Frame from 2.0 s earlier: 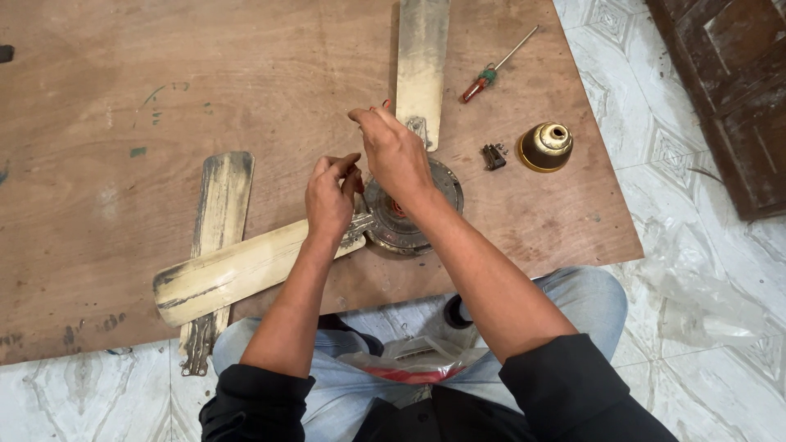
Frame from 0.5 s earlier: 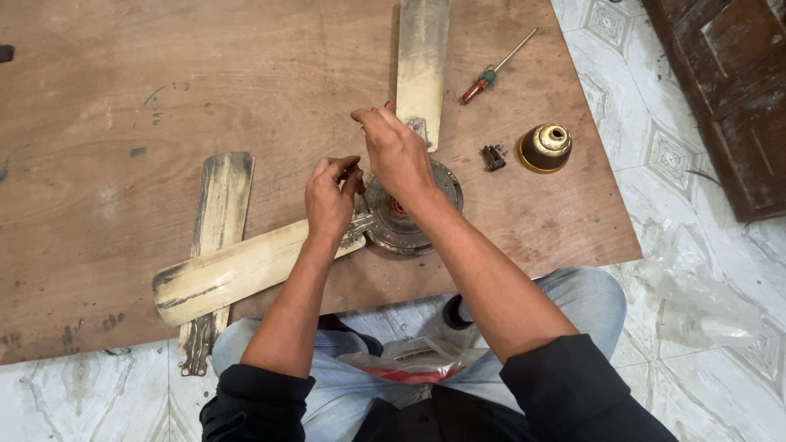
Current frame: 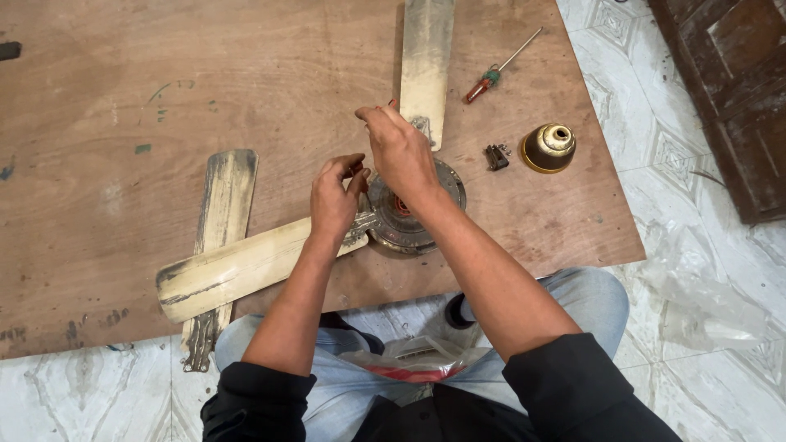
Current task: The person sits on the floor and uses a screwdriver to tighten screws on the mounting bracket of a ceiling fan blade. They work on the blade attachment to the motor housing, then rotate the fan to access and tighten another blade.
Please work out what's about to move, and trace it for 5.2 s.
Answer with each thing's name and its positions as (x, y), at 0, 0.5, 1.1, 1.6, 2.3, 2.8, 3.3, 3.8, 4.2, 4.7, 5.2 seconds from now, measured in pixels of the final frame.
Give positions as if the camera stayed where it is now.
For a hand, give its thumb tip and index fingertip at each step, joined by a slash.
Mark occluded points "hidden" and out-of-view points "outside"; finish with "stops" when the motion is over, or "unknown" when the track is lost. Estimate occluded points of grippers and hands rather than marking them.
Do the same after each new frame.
left hand: (364, 171)/(362, 157) (357, 169)/(360, 154) (359, 171)/(359, 154) (360, 170)/(358, 156) (361, 172)/(359, 156) (362, 171)/(360, 159) (363, 171)/(364, 157) (357, 173)/(364, 159) (361, 175)/(366, 162) (348, 162)/(353, 172) (342, 153)/(353, 182)

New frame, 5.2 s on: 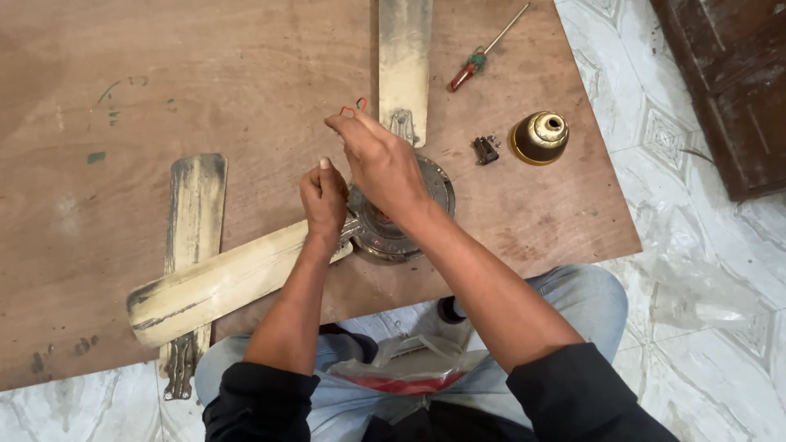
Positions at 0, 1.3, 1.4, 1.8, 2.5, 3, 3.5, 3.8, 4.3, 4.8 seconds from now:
ceiling fan with two cream blades: (393, 214) (400, 210) (398, 213) (399, 200) (399, 208) (404, 195) (399, 212) (398, 202) (407, 201) (398, 234)
red-handled screwdriver: (346, 205) hidden hidden hidden (348, 181) hidden hidden hidden hidden (311, 236)
left hand: (323, 157)/(336, 188) (349, 156)/(342, 171) (339, 157)/(338, 178) (327, 148)/(343, 179) (320, 151)/(338, 176) (337, 147)/(352, 177) (338, 144)/(343, 168) (329, 145)/(350, 177) (354, 149)/(358, 180) (265, 193)/(269, 205)
right hand: (350, 138)/(334, 115) (352, 136)/(335, 117) (354, 139)/(335, 118) (350, 138)/(333, 113) (357, 142)/(340, 116) (350, 136)/(335, 113) (354, 144)/(339, 122) (351, 137)/(338, 116) (351, 134)/(337, 115) (355, 153)/(341, 116)

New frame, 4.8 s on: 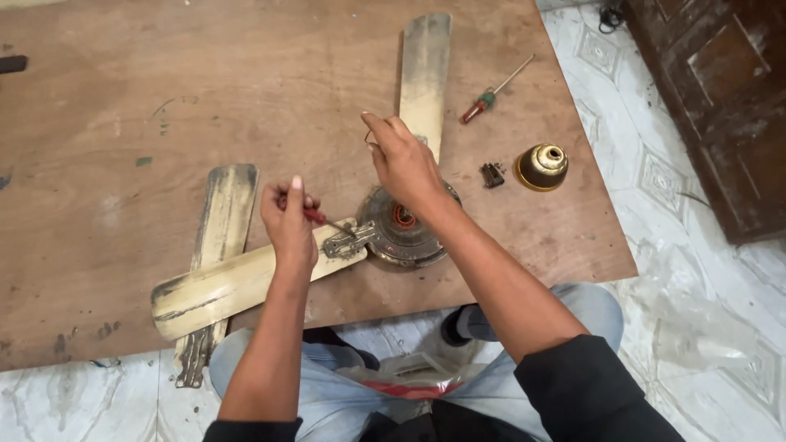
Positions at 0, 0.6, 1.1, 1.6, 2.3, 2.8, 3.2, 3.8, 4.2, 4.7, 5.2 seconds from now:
ceiling fan with two cream blades: (408, 219) (402, 216) (407, 224) (412, 223) (417, 219) (416, 217) (416, 219) (413, 219) (410, 214) (409, 205) (409, 193)
red-handled screwdriver: (329, 222) (356, 318) (350, 310) (351, 307) (394, 315) (393, 307) (386, 304) (381, 297) (401, 307) (397, 291) (405, 284)
left hand: (293, 180)/(295, 192) (331, 268)/(338, 266) (322, 265)/(330, 260) (345, 255)/(333, 252) (391, 252)/(390, 256) (387, 249)/(385, 252) (379, 244)/(379, 251) (369, 230)/(371, 241) (393, 245)/(394, 250) (388, 231)/(388, 235) (401, 227)/(397, 230)
right hand: (375, 146)/(366, 112) (436, 193)/(454, 162) (439, 241)/(457, 216) (437, 254)/(462, 238) (433, 271)/(466, 256) (512, 212)/(526, 201) (530, 204)/(531, 205) (525, 244)/(529, 248) (530, 242)/(525, 244) stops

